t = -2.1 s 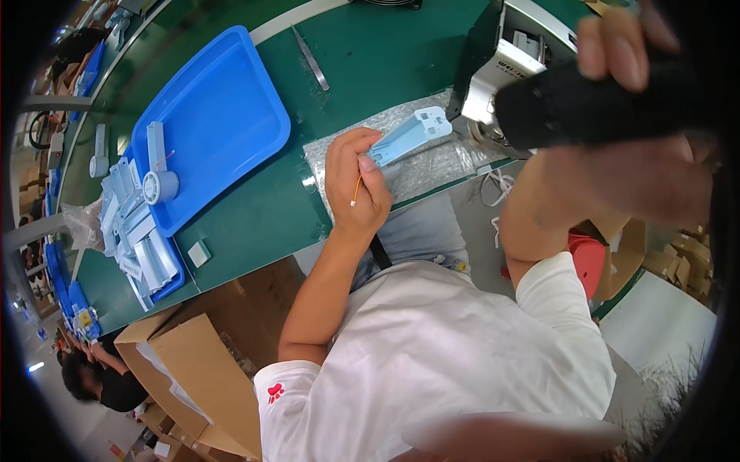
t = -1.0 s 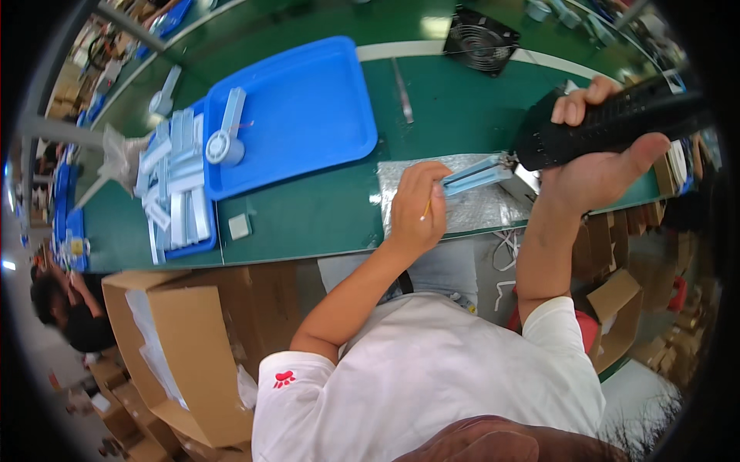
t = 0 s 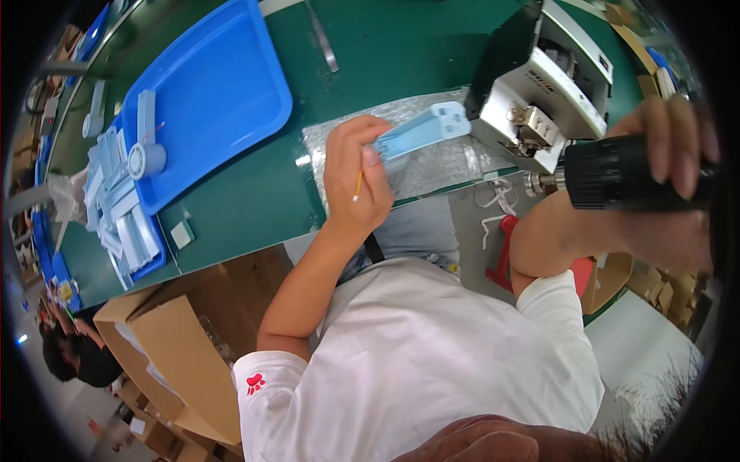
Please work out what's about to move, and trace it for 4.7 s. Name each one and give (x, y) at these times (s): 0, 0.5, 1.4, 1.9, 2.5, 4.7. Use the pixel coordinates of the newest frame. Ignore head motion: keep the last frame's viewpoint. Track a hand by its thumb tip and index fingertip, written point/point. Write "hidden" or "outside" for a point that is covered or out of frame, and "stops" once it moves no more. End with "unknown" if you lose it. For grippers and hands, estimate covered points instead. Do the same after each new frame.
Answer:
black electric screwdriver: (630, 173) (584, 113) (649, 176) (658, 140) (607, 127) (630, 171)
light blue plastic fan housing: (414, 134) (429, 145) (399, 129) (388, 141) (434, 147) outside
left hand: (372, 145)/(384, 131) (379, 149)/(391, 135) (365, 143)/(378, 128) (359, 149)/(373, 131) (379, 147)/(395, 134) (132, 101)/(117, 101)

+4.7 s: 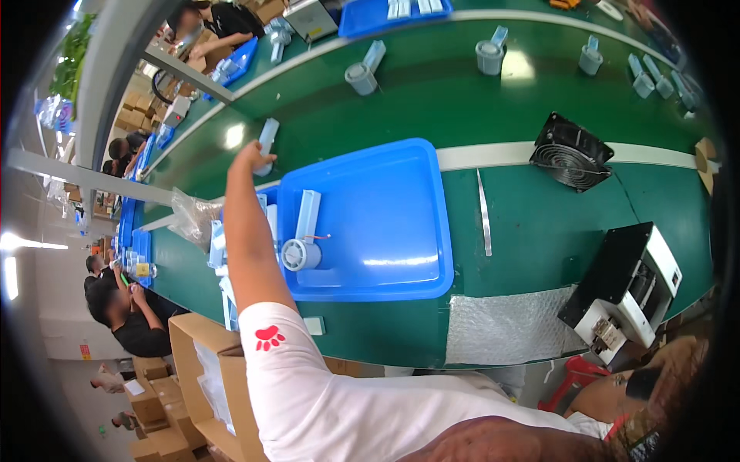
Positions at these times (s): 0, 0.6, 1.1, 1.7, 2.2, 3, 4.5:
black electric screwdriver: (647, 382) hidden (667, 388) (638, 352) (642, 350) (668, 371) (652, 363)
light blue plastic fan housing: (266, 147) (529, 311) (550, 328) (552, 334) (550, 337) (540, 328) (549, 336)
left hand: (276, 160)/(259, 150) (486, 289)/(493, 282) (515, 320)/(528, 307) (521, 324)/(531, 314) (521, 326)/(532, 317) (509, 319)/(519, 305) (521, 322)/(530, 313)

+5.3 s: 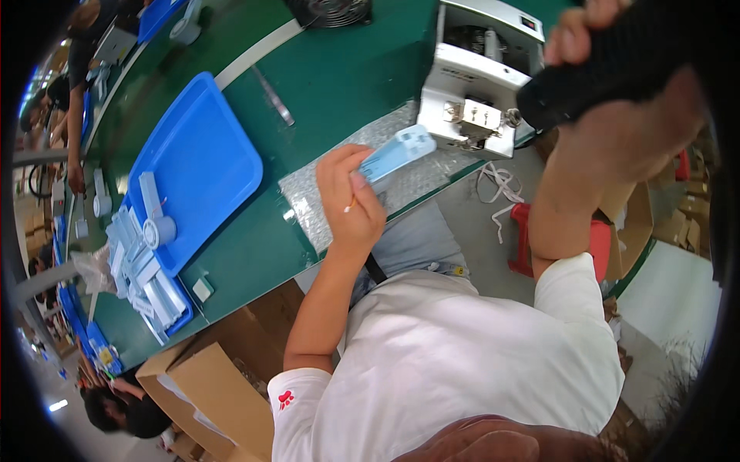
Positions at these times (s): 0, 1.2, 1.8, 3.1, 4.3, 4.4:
black electric screwdriver: (601, 72) (512, 101) (625, 60) (603, 96) (506, 64) (502, 62)
light blue plastic fan housing: (391, 157) (409, 160) (387, 136) (150, 68) stops
light blue plastic fan housing: (155, 215) (155, 215) (155, 215) (151, 205) (389, 158) (388, 158)
left hand: (356, 169)/(365, 153) (363, 170)/(375, 154) (350, 157)/(346, 137) (173, 203)/(150, 209) (356, 169)/(370, 155) (355, 169)/(370, 155)

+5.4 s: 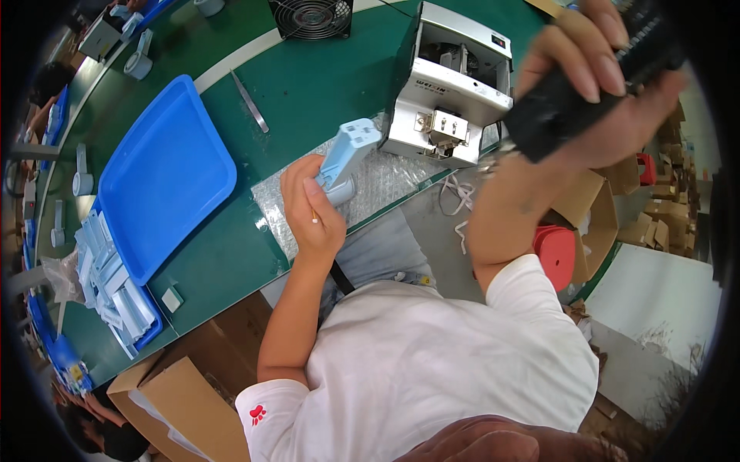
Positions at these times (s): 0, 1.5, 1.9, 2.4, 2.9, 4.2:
black electric screwdriver: (584, 92) (498, 84) (667, 76) (529, 71) hidden (573, 100)
left hand: (312, 179)/(324, 163) (327, 179)/(339, 164) (316, 175)/(327, 161) (311, 180)/(321, 162) (328, 177)/(338, 165) (323, 177)/(332, 161)

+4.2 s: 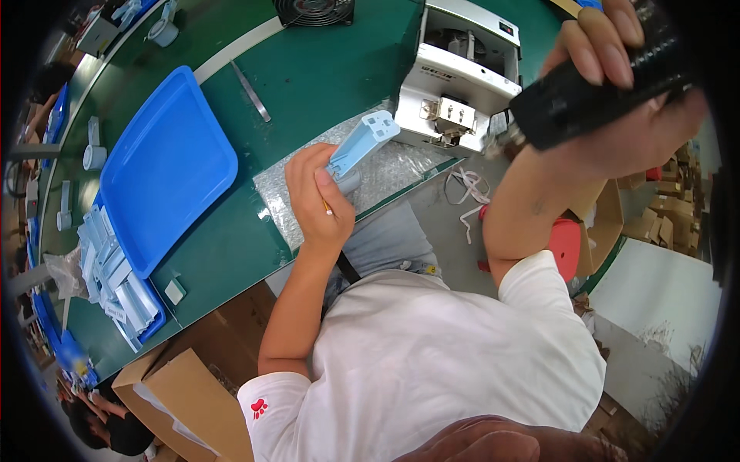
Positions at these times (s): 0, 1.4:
black electric screwdriver: (590, 92) (495, 90)
light blue plastic fan housing: (356, 150) (379, 157)

